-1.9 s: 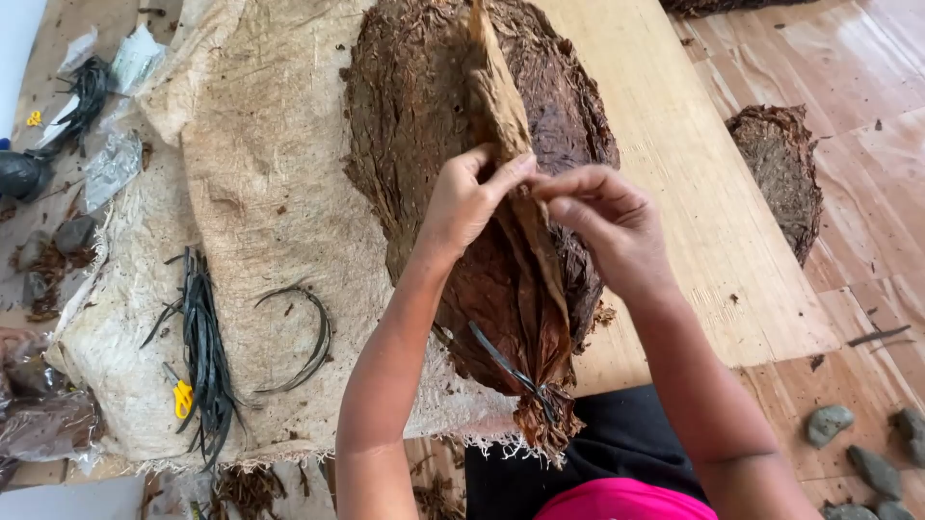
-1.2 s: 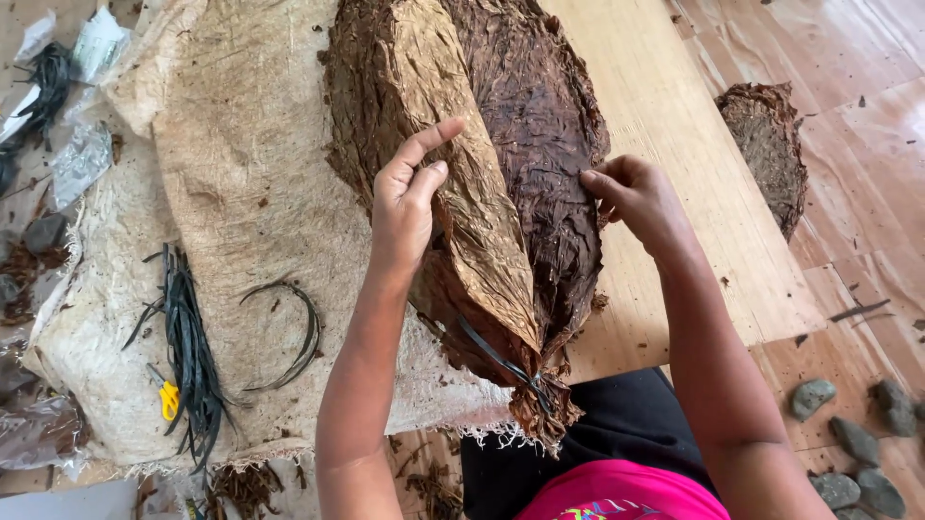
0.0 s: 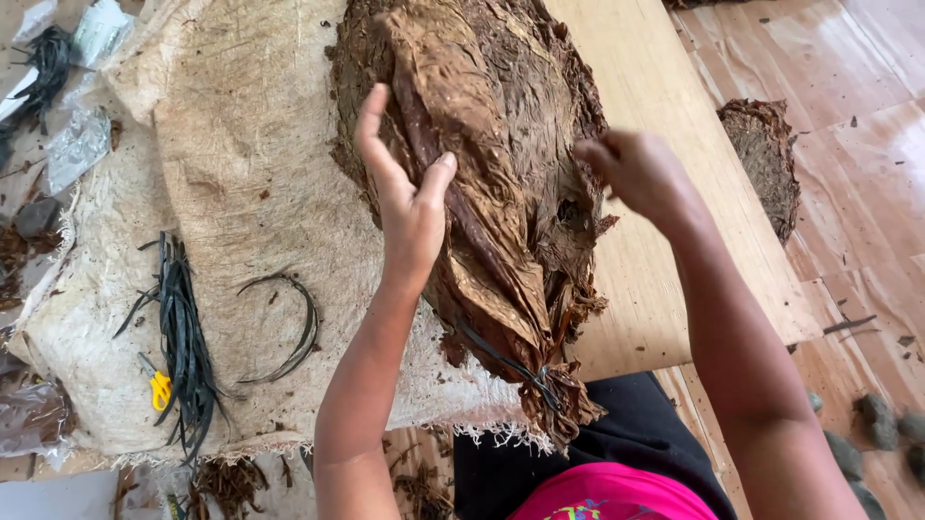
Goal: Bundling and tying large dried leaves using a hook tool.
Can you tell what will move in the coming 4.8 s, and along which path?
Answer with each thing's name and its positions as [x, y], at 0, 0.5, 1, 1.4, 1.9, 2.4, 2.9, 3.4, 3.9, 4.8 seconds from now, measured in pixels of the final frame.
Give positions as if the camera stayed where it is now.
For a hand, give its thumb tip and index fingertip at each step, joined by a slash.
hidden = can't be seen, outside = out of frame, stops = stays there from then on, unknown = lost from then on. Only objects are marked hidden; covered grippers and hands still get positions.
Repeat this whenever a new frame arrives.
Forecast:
tied bundle of dried leaves: [491, 217] [497, 213] [503, 228] [505, 221] [501, 225] [496, 214] [508, 223] [497, 230] [505, 223] [503, 237]
left hand: [451, 159]/[373, 94] [463, 158]/[465, 118] [499, 176]/[492, 129] [486, 162]/[484, 139] [476, 174]/[471, 177] [421, 188]/[410, 124] [472, 165]/[488, 146] [494, 153]/[491, 170] [485, 173]/[472, 185] [505, 179]/[489, 164]
right hand: [580, 152]/[585, 176] [589, 148]/[606, 153] [510, 131]/[506, 137] [564, 176]/[559, 152] [537, 160]/[509, 151] [582, 142]/[590, 145] [519, 78]/[527, 78] [487, 109]/[471, 113] [542, 106]/[533, 98] [449, 137]/[464, 165]

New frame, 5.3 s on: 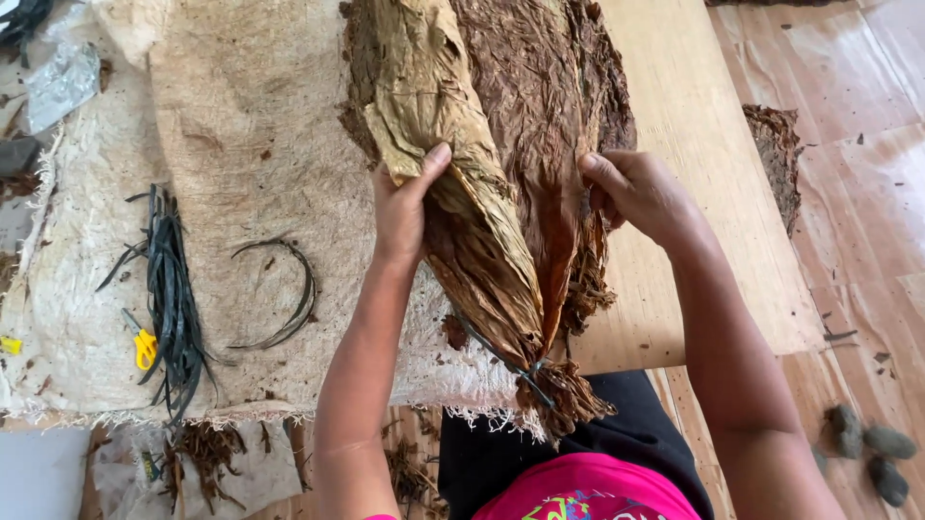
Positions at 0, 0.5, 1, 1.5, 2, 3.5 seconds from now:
tied bundle of dried leaves: [499, 195] [487, 191] [480, 218] [492, 242] [758, 141] outside
left hand: [451, 142]/[429, 133] [443, 141]/[453, 132] [478, 144]/[482, 126] [360, 147]/[364, 128] outside [733, 324]/[760, 273]
right hand: [583, 158]/[583, 192] [514, 125]/[521, 123] [474, 91]/[451, 38] [539, 304]/[543, 233] [668, 379]/[637, 378] outside

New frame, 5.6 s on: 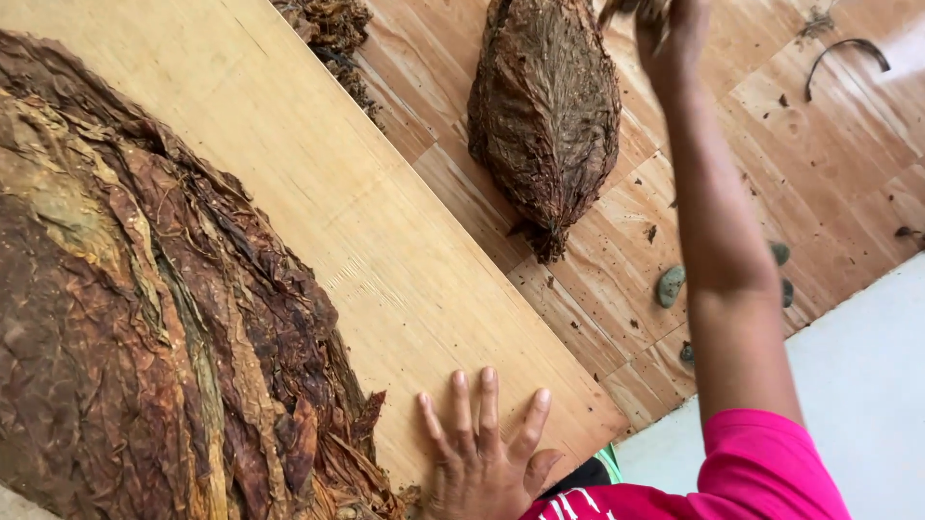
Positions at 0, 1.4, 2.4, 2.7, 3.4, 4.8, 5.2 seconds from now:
tied bundle of dried leaves: [636, 12] [551, 161] [561, 127] stops
left hand: [562, 452]/[543, 388] [564, 460]/[543, 399] [570, 469]/[549, 400] [569, 464]/[547, 401] [556, 442]/[546, 403] outside outside
right hand: [646, 25]/outside [566, 214]/[573, 218] [573, 265]/[576, 260] [565, 210]/[565, 195] [583, 228]/[605, 202] [701, 397]/[727, 391] outside

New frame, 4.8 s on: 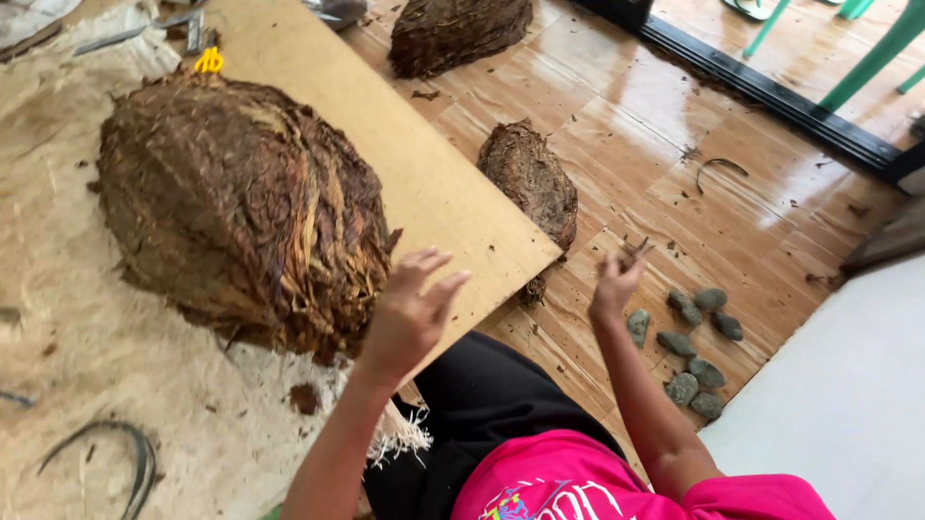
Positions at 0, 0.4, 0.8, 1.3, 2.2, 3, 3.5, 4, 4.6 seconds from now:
loose dried brown leaves: [231, 188] [231, 188] [231, 188] [231, 188] [215, 194] [201, 187] [219, 193] [204, 199] outside
left hand: [454, 290]/[467, 275] [217, 313]/[193, 296] [222, 308]/[219, 285] [167, 218]/[145, 211] [148, 248]/[138, 242] [122, 230]/[111, 223] [142, 257]/[131, 246] [134, 265]/[116, 257] [168, 502]/[241, 436]
right hand: [608, 256]/[623, 249] [449, 200]/[456, 178] [327, 187]/[318, 179] [204, 171]/[193, 149] [262, 139]/[259, 126] [264, 119]/[275, 109] [299, 127]/[299, 119] [298, 144]/[290, 124] [342, 146]/[335, 132]

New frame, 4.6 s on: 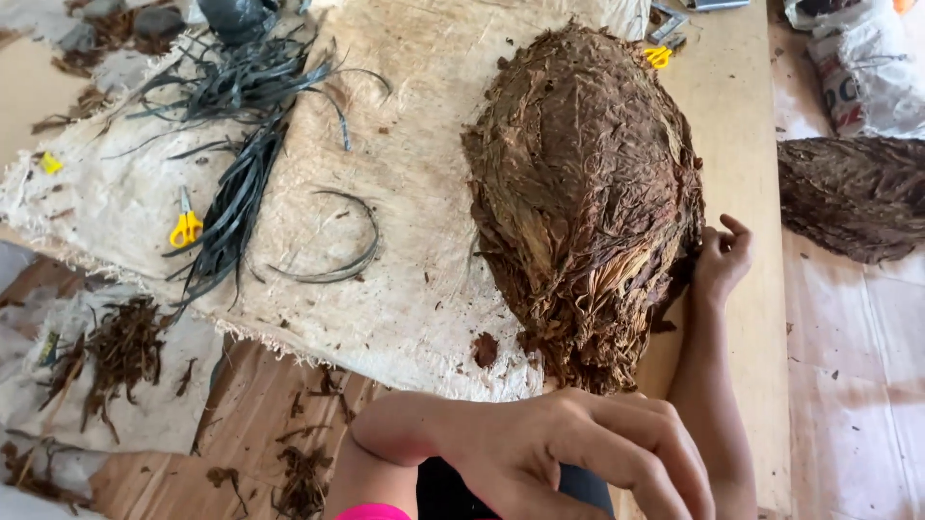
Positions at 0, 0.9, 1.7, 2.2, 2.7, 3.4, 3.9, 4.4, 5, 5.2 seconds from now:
black tying strip: [371, 238] [371, 238] [371, 238] [364, 230] [400, 245] [429, 313] [430, 317] [387, 332] [356, 331] [350, 325]
left hand: outside outside [385, 331]/[383, 317] [365, 267]/[355, 256] [408, 268]/[402, 264] [440, 313]/[436, 314] [449, 322]/[444, 312] [368, 288]/[379, 271] [341, 280]/[312, 251] [329, 271]/[303, 248]
right hand: [710, 231]/[720, 218] [704, 235]/[708, 226] [704, 237]/[709, 229] [692, 257]/[687, 249] unknown

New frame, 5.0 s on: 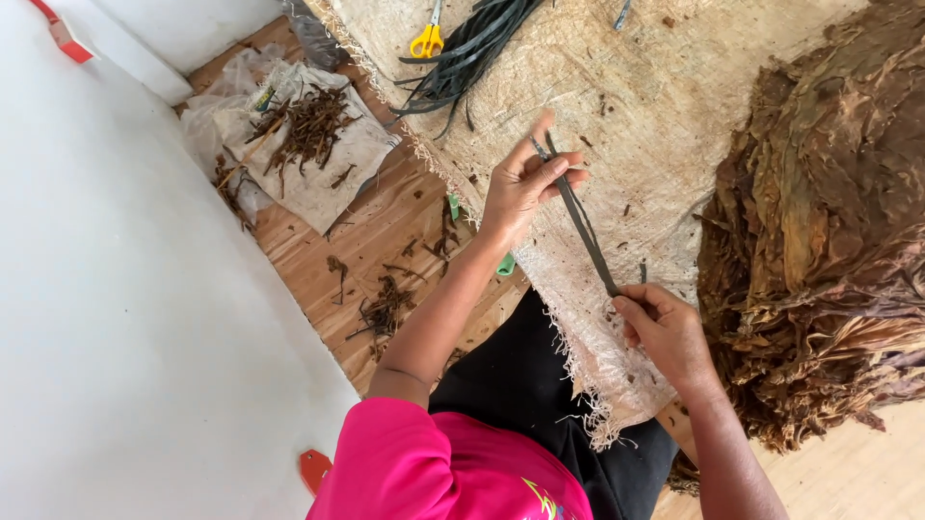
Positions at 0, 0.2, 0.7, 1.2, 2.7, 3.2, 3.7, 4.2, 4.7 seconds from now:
black tying strip: [581, 224] [583, 215] [616, 187] [717, 152] stops
loose dried brown leaves: [867, 181] [867, 181] [867, 181] [867, 181] outside outside outside outside outside
left hand: [563, 164]/[550, 119] [556, 149]/[539, 111] [645, 110]/[643, 109] [717, 102]/[716, 45] [857, 290]/[898, 279] [911, 284]/outside [834, 364]/[922, 354] outside outside
right hand: [619, 304]/[617, 299] [624, 305]/[621, 304] [605, 360]/[598, 331] [649, 441]/[645, 402] [848, 360]/[872, 340] [763, 373]/[814, 339] [848, 376]/[870, 386] [841, 337]/[853, 325] [871, 347]/[887, 342]

